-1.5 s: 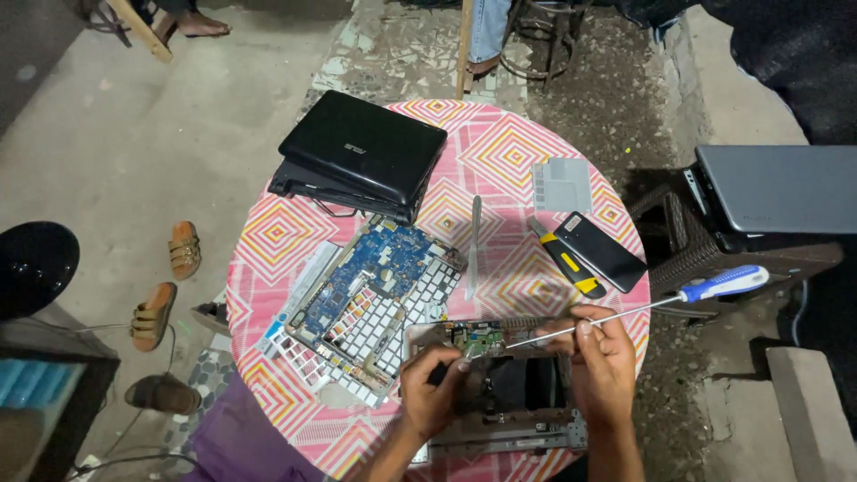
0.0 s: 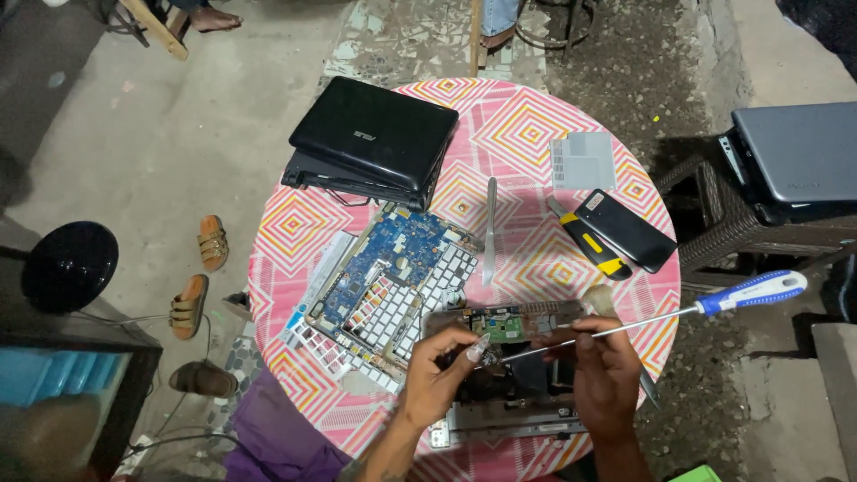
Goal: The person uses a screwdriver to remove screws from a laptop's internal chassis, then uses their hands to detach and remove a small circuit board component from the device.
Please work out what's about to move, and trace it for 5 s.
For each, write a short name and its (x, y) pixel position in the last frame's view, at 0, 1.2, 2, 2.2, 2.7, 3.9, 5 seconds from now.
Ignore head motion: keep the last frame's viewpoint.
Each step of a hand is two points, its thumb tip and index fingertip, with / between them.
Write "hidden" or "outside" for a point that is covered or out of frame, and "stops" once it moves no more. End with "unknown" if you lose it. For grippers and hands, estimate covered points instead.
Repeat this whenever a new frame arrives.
long screwdriver with blue and white handle: (659, 319) (674, 330) (745, 389) (689, 399) (687, 413) (555, 407) (618, 444)
small clear plastic piece: (478, 349) hidden hidden hidden hidden (439, 358) (472, 369)
left hand: (478, 350)/(485, 347) (489, 345)/(488, 348) (551, 365)/(553, 359) (538, 378)/(536, 373) (504, 393)/(503, 394) (440, 362)/(453, 344) (473, 371)/(478, 376)
right hand: (586, 339)/(576, 328) (588, 340)/(584, 331) (646, 373)/(640, 364) (632, 389)/(623, 382) (606, 412)/(600, 398) (583, 423)/(557, 401) (585, 433)/(570, 411)

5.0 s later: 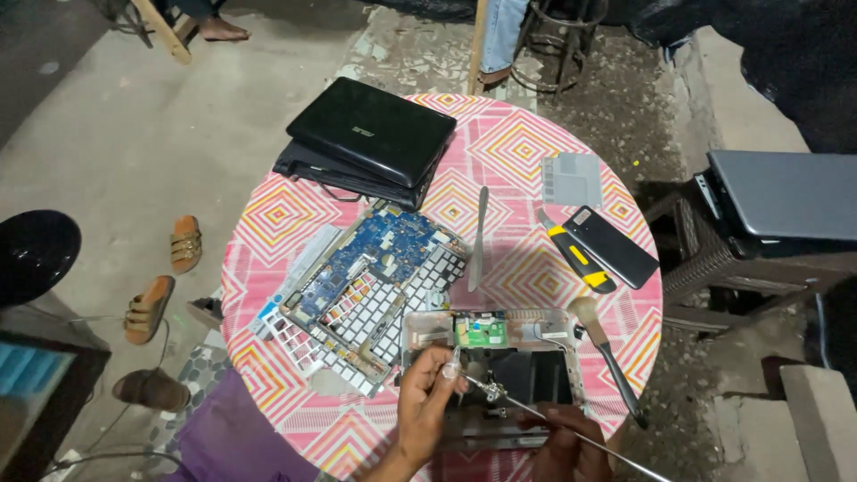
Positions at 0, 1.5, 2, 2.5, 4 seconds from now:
long screwdriver with blue and white handle: (603, 449) (660, 411) (668, 408) (632, 350) (570, 282)
left hand: (453, 367)/(458, 373) (461, 359)/(457, 317) stops
right hand: (569, 435)/(553, 414) (579, 377)/(573, 372) (573, 373)/(567, 370) (527, 332)/(523, 328) (477, 299)/(484, 305)

